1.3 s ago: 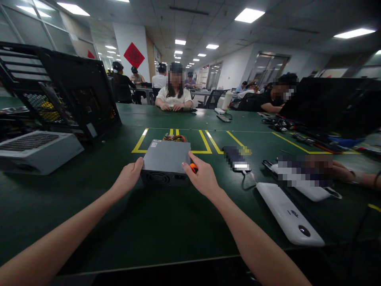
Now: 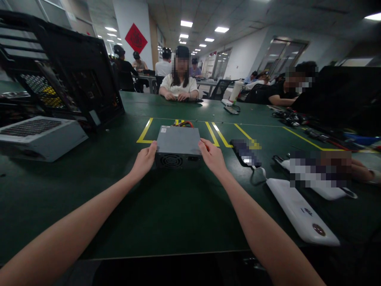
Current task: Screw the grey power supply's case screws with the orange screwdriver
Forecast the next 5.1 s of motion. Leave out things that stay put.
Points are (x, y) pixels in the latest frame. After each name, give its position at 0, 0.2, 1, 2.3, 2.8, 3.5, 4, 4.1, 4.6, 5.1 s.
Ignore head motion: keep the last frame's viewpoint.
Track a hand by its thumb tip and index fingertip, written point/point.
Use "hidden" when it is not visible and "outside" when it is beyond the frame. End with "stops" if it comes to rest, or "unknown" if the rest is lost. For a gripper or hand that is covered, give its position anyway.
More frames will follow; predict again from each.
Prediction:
orange and black screwdriver: hidden hidden (215, 168) (212, 162) (209, 161) (202, 166) (207, 162) (212, 163) (219, 163) (220, 163)
left hand: (156, 142)/(154, 158) (156, 143)/(156, 159) (142, 140)/(150, 142) (178, 168)/(185, 165) (180, 170)/(185, 165) (189, 169)/(195, 173) (178, 166)/(184, 166) (177, 169)/(183, 167) (179, 174)/(185, 172) (182, 173)/(183, 173)
right hand: (200, 142)/(198, 139) (199, 143)/(198, 139) (212, 137)/(208, 139) (219, 148)/(210, 163) (217, 148)/(209, 163) (202, 153)/(196, 169) (209, 151)/(201, 167) (217, 149)/(208, 167) (228, 145)/(217, 166) (227, 146)/(219, 167)

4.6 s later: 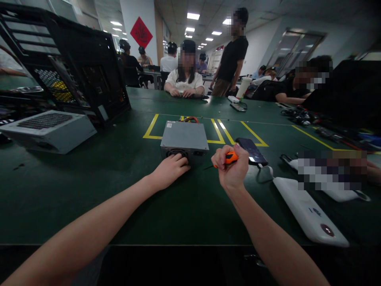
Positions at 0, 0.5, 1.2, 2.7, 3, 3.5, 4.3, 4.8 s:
orange and black screwdriver: (227, 160) (229, 159) (236, 164) (216, 200) (202, 198) (197, 205) (198, 195) (203, 189)
left hand: (185, 170)/(191, 168) (188, 169)/(189, 169) (194, 176)/(195, 174) (194, 177)/(193, 179) (191, 170)/(189, 171) (192, 164)/(195, 160) (190, 159)/(193, 155) (187, 158)/(190, 158)
right hand: (238, 142)/(226, 163) (236, 142)/(227, 163) (250, 147)/(236, 173) (218, 202)/(212, 212) (197, 210)/(191, 199) (189, 235)/(188, 208) (191, 211)/(189, 195) (198, 199)/(195, 190)

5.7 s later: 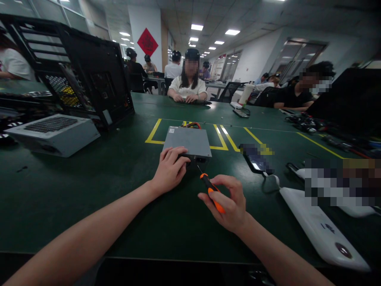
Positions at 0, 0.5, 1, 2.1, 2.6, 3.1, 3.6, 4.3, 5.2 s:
orange and black screwdriver: (211, 191) (219, 183) (217, 185) (218, 185) (216, 185) stops
right hand: (205, 193)/(208, 196) (212, 188)/(209, 188) (211, 191)/(207, 193) (213, 190)/(208, 190) (213, 191)/(208, 191) (210, 190)/(207, 190) (209, 191)/(204, 191) (213, 192)/(207, 191) (209, 194)/(203, 193)

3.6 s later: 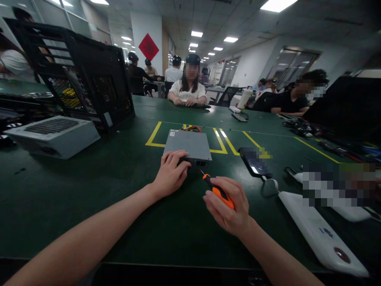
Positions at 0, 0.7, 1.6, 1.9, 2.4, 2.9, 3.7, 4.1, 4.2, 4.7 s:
right hand: (210, 195)/(205, 195) (213, 195)/(208, 195) (210, 198)/(204, 197) (207, 202)/(200, 201) (211, 199)/(204, 199) (210, 198)/(204, 198) (212, 197)/(206, 196) (213, 197)/(207, 196) (212, 198)/(206, 197) (214, 196)/(209, 194)

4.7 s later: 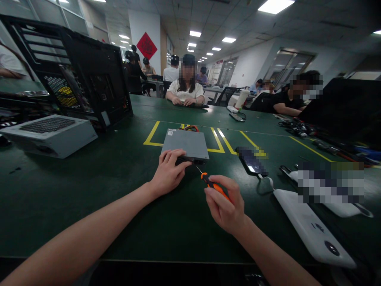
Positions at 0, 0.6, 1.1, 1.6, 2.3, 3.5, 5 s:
orange and black screwdriver: (215, 188) (217, 186) (215, 187) (216, 187) (217, 190) (224, 188) (217, 187)
left hand: (183, 168)/(192, 163) (183, 168)/(192, 163) (183, 168)/(192, 163) (183, 168)/(192, 163) (183, 168)/(191, 163) (183, 181)/(185, 180) (191, 179)/(189, 178)
right hand: (211, 193)/(205, 191) (211, 193)/(205, 190) (209, 194)/(203, 193) (211, 192)/(206, 189) (210, 194)/(203, 194) (217, 186)/(218, 181) (209, 188)/(214, 177)

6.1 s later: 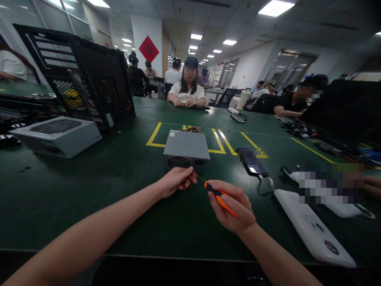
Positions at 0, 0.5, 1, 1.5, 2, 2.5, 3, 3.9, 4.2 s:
orange and black screwdriver: (220, 197) (216, 203) (201, 220) (200, 220) (214, 203) stops
right hand: (212, 196)/(215, 201) (211, 202)/(213, 209) (198, 230)/(191, 218) (195, 233)/(191, 232) (209, 226)/(205, 209) (207, 226)/(203, 210) (209, 224)/(204, 210) (215, 219)/(207, 209) (214, 218)/(206, 208)

